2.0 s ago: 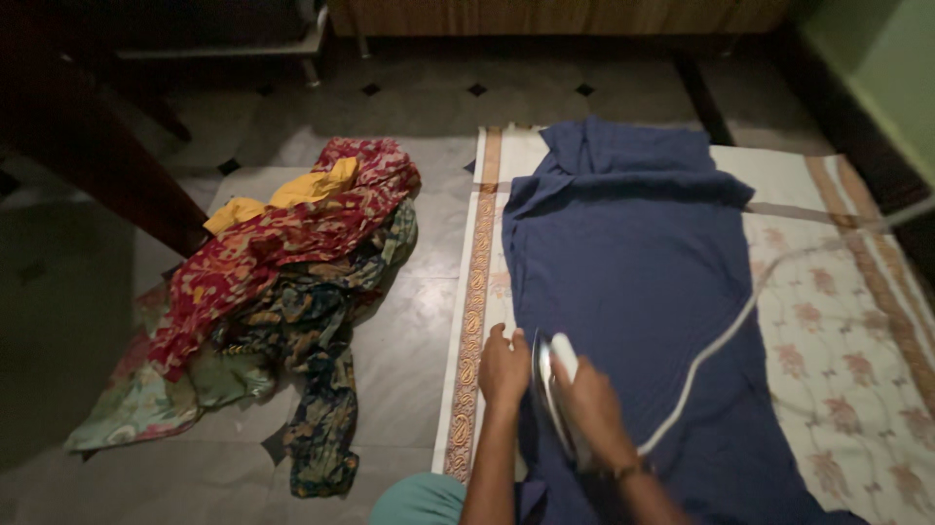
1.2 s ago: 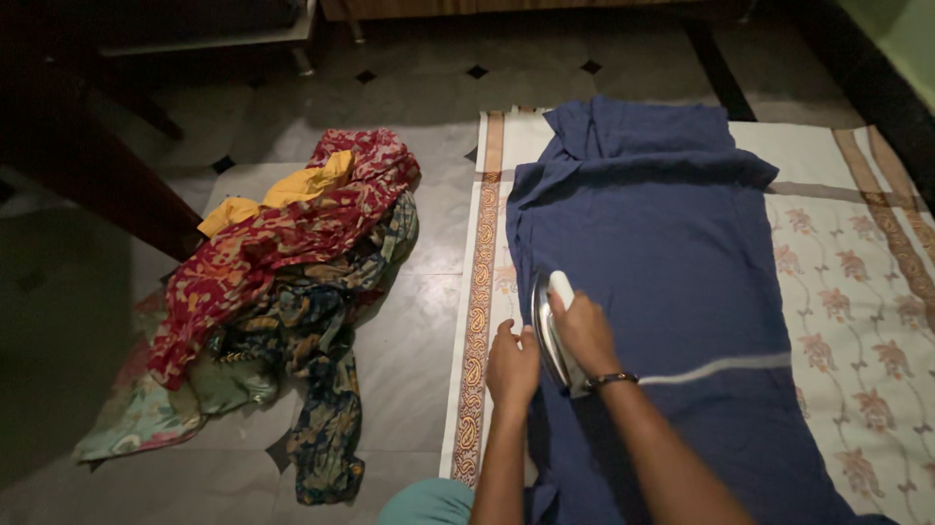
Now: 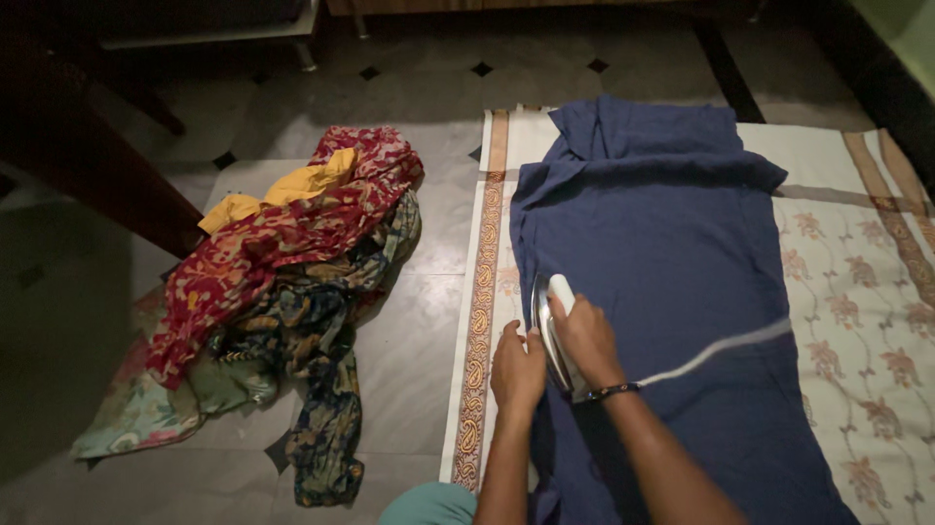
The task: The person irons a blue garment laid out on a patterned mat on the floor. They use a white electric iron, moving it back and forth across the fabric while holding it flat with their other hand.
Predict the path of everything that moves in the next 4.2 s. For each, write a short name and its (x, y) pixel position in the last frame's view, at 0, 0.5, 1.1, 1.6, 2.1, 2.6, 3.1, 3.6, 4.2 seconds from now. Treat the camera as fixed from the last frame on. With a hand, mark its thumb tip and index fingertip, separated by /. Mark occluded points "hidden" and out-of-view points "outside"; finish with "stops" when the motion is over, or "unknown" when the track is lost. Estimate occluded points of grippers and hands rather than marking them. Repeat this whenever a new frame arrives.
white electric iron: (561, 335) (581, 424) (555, 309) (569, 387) (553, 297) (565, 326) (575, 382) (548, 280) (599, 447)
right hand: (552, 296)/(569, 311) (572, 383)/(593, 395) (544, 268)/(561, 287) (559, 345)/(580, 361) (541, 255)/(560, 274) (552, 284)/(573, 299) (565, 340)/(586, 355) (536, 240)/(556, 257) (590, 407)/(611, 416)

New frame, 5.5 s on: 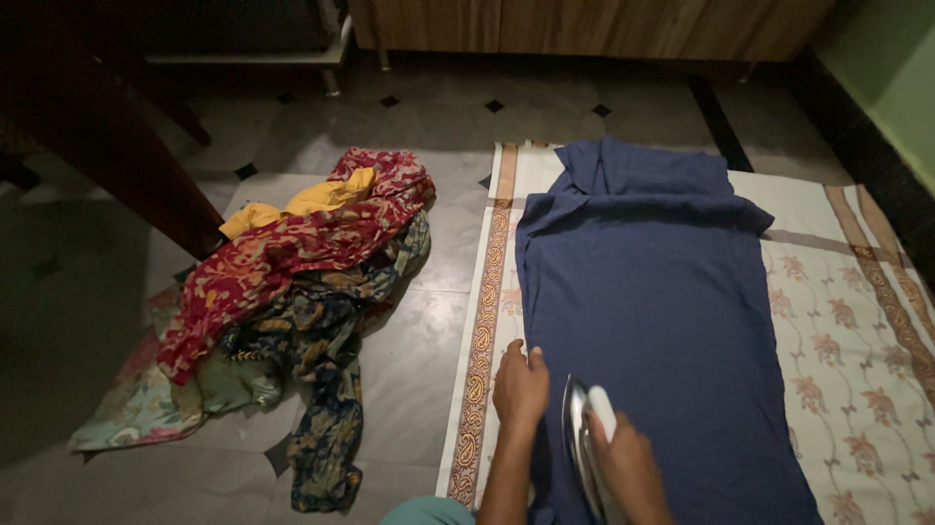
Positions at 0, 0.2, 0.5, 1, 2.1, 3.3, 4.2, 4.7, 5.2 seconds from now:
white electric iron: (593, 451) (587, 398) (583, 368) (601, 456) (610, 445) (622, 430) (631, 434) (625, 369) (634, 414)
left hand: (535, 350)/(517, 343) (538, 348)/(519, 338) (543, 351)/(523, 341) (551, 358)/(531, 345) (564, 363)/(538, 341) (572, 368)/(546, 345) (579, 375)/(550, 350) stops
right hand: (594, 415)/(605, 426) (585, 357)/(592, 376) (577, 324)/(594, 344) (599, 418)/(617, 432) (607, 407)/(622, 419) (617, 386)/(631, 403) (629, 394)/(639, 415) (622, 324)/(634, 347) (631, 371)/(644, 393)

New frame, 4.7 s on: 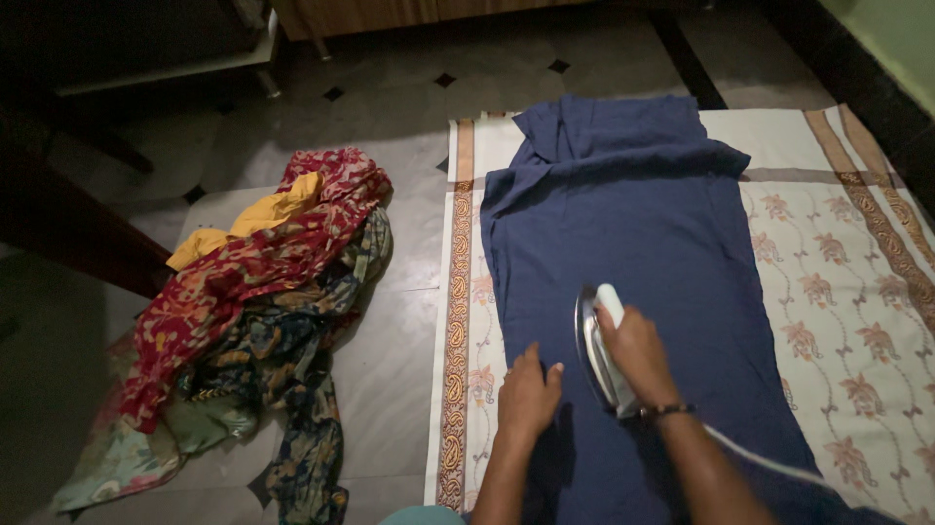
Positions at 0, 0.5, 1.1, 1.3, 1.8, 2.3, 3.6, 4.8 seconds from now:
white electric iron: (608, 351) (623, 396) (611, 351) (611, 341) (631, 414) (624, 324) (665, 397) (733, 402)
left hand: (556, 366)/(530, 345) (562, 368)/(532, 346) (562, 367)/(534, 345) (560, 368)/(533, 347) (567, 372)/(538, 347) (562, 371)/(536, 348) (567, 374)/(542, 350) (605, 489)/(568, 372)
right hand: (598, 305)/(615, 326) (614, 353)/(631, 372) (606, 306)/(620, 324) (604, 296)/(621, 311) (626, 367)/(643, 381) (617, 280)/(633, 300) (662, 354)/(678, 368) (718, 383)/(728, 364)

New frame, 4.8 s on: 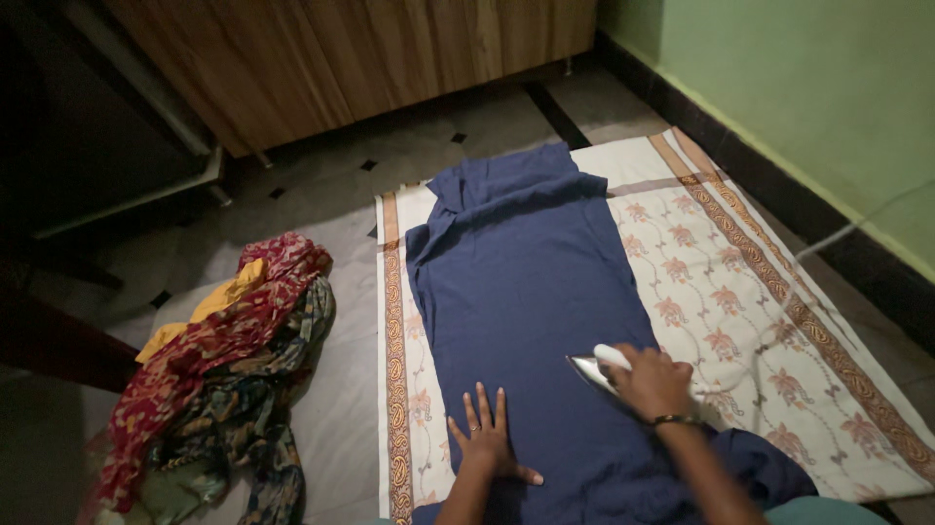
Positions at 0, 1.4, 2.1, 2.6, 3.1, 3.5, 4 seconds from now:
white electric iron: (625, 381) (549, 375) (574, 371) (563, 365) (606, 362) (498, 366) (605, 350)
left hand: (539, 488)/(495, 389) (499, 430)/(476, 402) (538, 483)/(477, 413) (538, 481)/(476, 413) (543, 484)/(484, 413) (512, 429)/(485, 398) (541, 481)/(486, 409)
right hand: (608, 367)/(617, 350) (507, 365)/(532, 361) (532, 357)/(558, 357) (524, 352)/(552, 350) (570, 339)/(599, 343) (455, 354)/(484, 351) (577, 324)/(606, 331)

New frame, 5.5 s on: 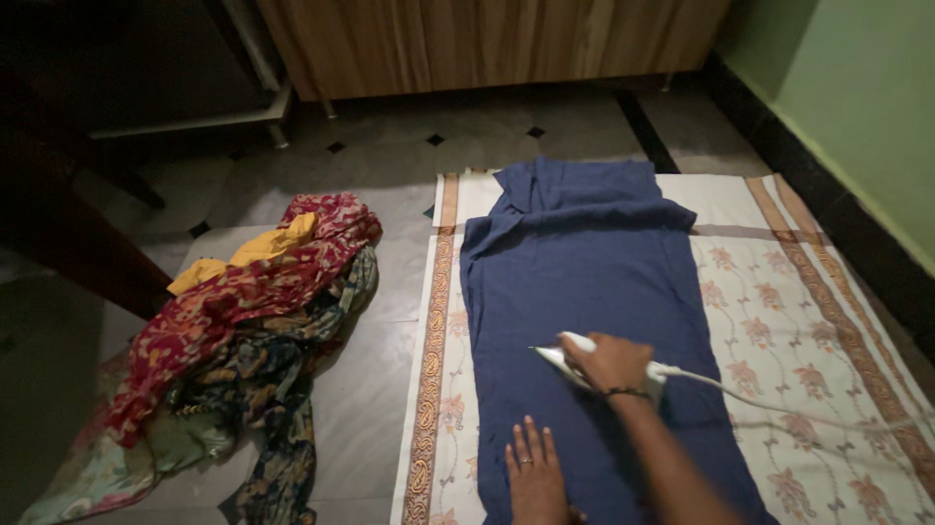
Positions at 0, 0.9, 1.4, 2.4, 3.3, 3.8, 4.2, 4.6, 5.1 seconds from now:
white electric iron: (596, 367) (656, 378) (532, 348) (677, 424) (687, 415) (689, 377) (693, 414) (696, 412) (680, 366)
left hand: (582, 517)/(541, 429) (586, 514)/(539, 426) (586, 507)/(541, 425) (589, 499)/(545, 419) (589, 495)/(547, 414) stops
right hand: (563, 341)/(586, 350) (635, 341)/(660, 353) (496, 328)/(523, 331) (675, 382)/(698, 405) (687, 369)/(706, 392) (690, 329)/(706, 353) (695, 366)/(711, 387) (700, 366)/(714, 388) (679, 327)/(689, 337)

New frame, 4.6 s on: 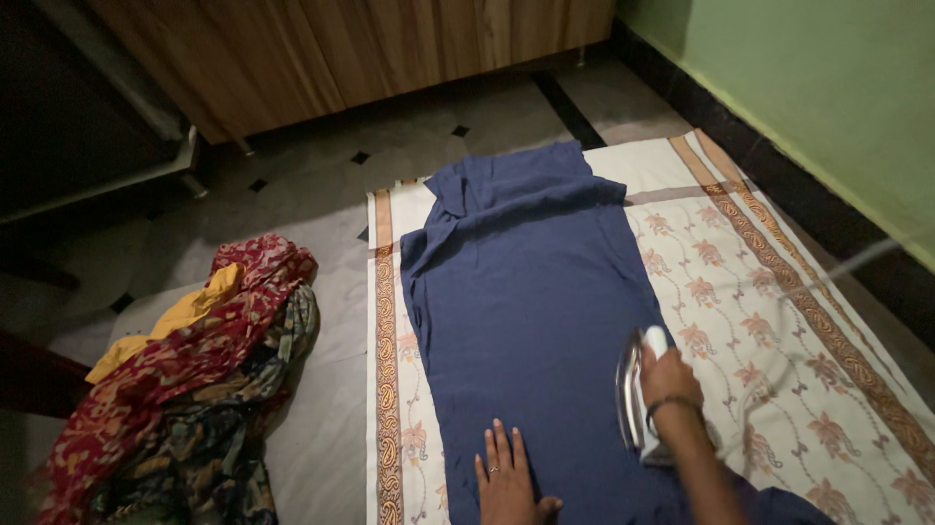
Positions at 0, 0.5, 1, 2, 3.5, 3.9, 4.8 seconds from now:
white electric iron: (650, 394) (626, 350) (601, 357) (539, 384) (467, 333) (477, 385) (442, 342)
left hand: (560, 504)/(507, 430) (560, 503)/(507, 427) (567, 502)/(512, 428) (563, 503)/(503, 437) (493, 456)/(449, 427) (473, 463)/(432, 439) (437, 423)/(424, 423)
right hand: (644, 346)/(664, 364) (617, 312)/(631, 317) (587, 334)/(591, 319) (524, 358)/(543, 353) (451, 312)/(468, 305) (460, 370)/(481, 356) (425, 316)/(444, 312)

